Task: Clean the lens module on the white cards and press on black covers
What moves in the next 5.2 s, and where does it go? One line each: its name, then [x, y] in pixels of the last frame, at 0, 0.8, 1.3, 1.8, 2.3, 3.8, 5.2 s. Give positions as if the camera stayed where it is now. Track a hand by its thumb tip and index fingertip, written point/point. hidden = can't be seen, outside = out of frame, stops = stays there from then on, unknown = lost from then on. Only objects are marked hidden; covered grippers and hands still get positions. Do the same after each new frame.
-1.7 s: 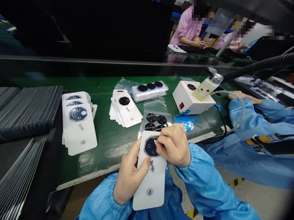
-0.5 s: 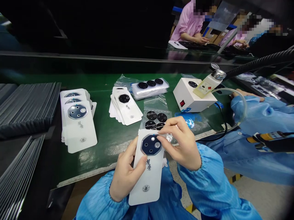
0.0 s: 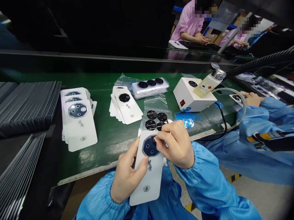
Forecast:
white card with octagonal lens module: [147, 168] [146, 164] [144, 162] [222, 177] [246, 166] [136, 169] [136, 154]
blue protective film: [151, 146] [148, 152] [172, 127] [185, 119] hidden hidden hidden
small white wipe: [173, 127] [173, 127] [173, 127] [173, 127] [173, 127] [171, 127] [150, 154]
left hand: [147, 153]/[147, 136] [145, 148]/[142, 129] [146, 144]/[135, 130] [232, 159]/[227, 147] [261, 153]/[257, 150] [134, 157]/[128, 136] [139, 157]/[128, 135]
right hand: [158, 135]/[157, 140] [154, 157]/[154, 163] [180, 119]/[178, 120] [184, 115]/[185, 112] [184, 115]/[185, 113] [170, 122]/[172, 122] [143, 149]/[138, 152]

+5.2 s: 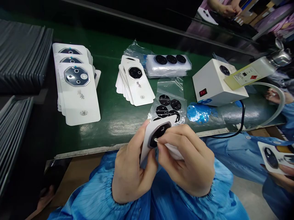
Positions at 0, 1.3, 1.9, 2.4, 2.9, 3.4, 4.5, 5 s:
white card with octagonal lens module: [154, 145] [153, 143] [160, 171] [159, 162] [156, 147] [155, 147] [155, 146] [163, 177]
small white wipe: [172, 149] [167, 146] [202, 164] [187, 163] [175, 155] [176, 153] [172, 150] [211, 173]
left hand: [153, 148]/[147, 120] [151, 146]/[153, 119] [155, 158]/[155, 125] [156, 158]/[153, 122] [156, 157]/[150, 123] [155, 155]/[149, 121] [154, 153]/[153, 122] [157, 162]/[156, 127]
right hand: [163, 141]/[158, 145] [164, 137]/[159, 145] [197, 155]/[199, 160] [179, 154]/[175, 158] [165, 144]/[161, 151] [164, 145]/[162, 150] [164, 141]/[161, 147] [209, 159]/[213, 168]

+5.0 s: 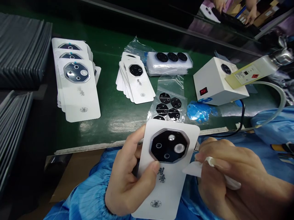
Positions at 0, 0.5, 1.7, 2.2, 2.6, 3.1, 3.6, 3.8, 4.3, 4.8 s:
white card with octagonal lens module: [163, 172] [161, 161] [162, 160] [163, 170] [162, 167] [161, 158] [158, 147] [159, 149] [157, 146] [156, 144]
small white wipe: [210, 169] [193, 169] [195, 163] [191, 164] [188, 164] [184, 164] [176, 156] [179, 155] [175, 151] [172, 150]
left hand: [157, 158]/[157, 123] [157, 159]/[153, 120] [155, 157]/[154, 120] [154, 158]/[153, 122] [154, 157]/[152, 122] [156, 157]/[155, 120] [156, 156]/[158, 121] [156, 158]/[159, 121] [155, 152]/[160, 120] [155, 150]/[159, 119]
right hand: [209, 155]/[214, 163] [176, 155]/[172, 157] [176, 146]/[178, 150] unknown

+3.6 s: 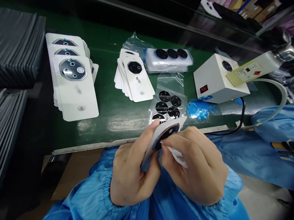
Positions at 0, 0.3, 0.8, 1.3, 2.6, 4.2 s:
white card with octagonal lens module: [157, 147] [158, 148] [157, 145] [156, 143] [163, 157] [161, 162]
small white wipe: [176, 155] [179, 155] [174, 150] [172, 149] [192, 162] [201, 170]
left hand: [155, 155]/[157, 120] [156, 157]/[158, 120] [154, 151]/[159, 119] [154, 149]/[158, 118] [156, 154]/[157, 122] [153, 151]/[148, 121]
right hand: [166, 145]/[163, 149] [166, 144]/[164, 149] [167, 139]/[161, 143] [164, 138]/[160, 145] [181, 150]/[179, 151] [185, 153]/[186, 157]

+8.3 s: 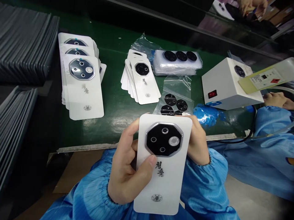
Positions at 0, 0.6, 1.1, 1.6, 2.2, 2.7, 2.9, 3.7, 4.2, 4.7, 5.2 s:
white card with octagonal lens module: [160, 165] [159, 162] [157, 163] [158, 158] [159, 159] [158, 160] [159, 160] [158, 163] [158, 164] [163, 167] [166, 169]
black octagonal lens cover: hidden [209, 138] [189, 150] [172, 161] [166, 139] [166, 140] [167, 140] [167, 144] [166, 146] [169, 146] [171, 145]
left hand: [155, 152]/[150, 117] [154, 148]/[151, 117] [151, 143]/[150, 117] [149, 137]/[150, 119] [151, 139]/[158, 126] [151, 140]/[158, 127] [152, 141]/[159, 130] [153, 144]/[159, 140] [151, 147]/[158, 143] [153, 147]/[162, 140] [154, 144]/[166, 134]
right hand: [173, 129]/[174, 118] [202, 153]/[222, 120] unknown

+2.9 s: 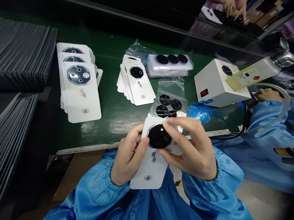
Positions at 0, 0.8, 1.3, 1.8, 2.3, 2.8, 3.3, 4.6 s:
white card with octagonal lens module: [153, 155] [153, 157] [152, 158] [156, 159] [158, 160] [158, 161] [159, 163] [162, 160]
black octagonal lens cover: [160, 136] [160, 139] [159, 140] [161, 140] [163, 139] [163, 140] [163, 143] [165, 145]
left hand: [146, 138]/[152, 127] [148, 140]/[153, 136] [146, 143]/[152, 139] [147, 142]/[155, 135] [147, 138]/[158, 129] [156, 151]/[157, 134] [157, 153]/[157, 138] [154, 154]/[157, 136]
right hand: [159, 146]/[164, 128] [160, 149]/[165, 132] [159, 155]/[164, 133] [161, 154]/[168, 130] [163, 153]/[167, 130] [164, 153]/[168, 130] [167, 158]/[169, 131] [175, 138]/[179, 146]

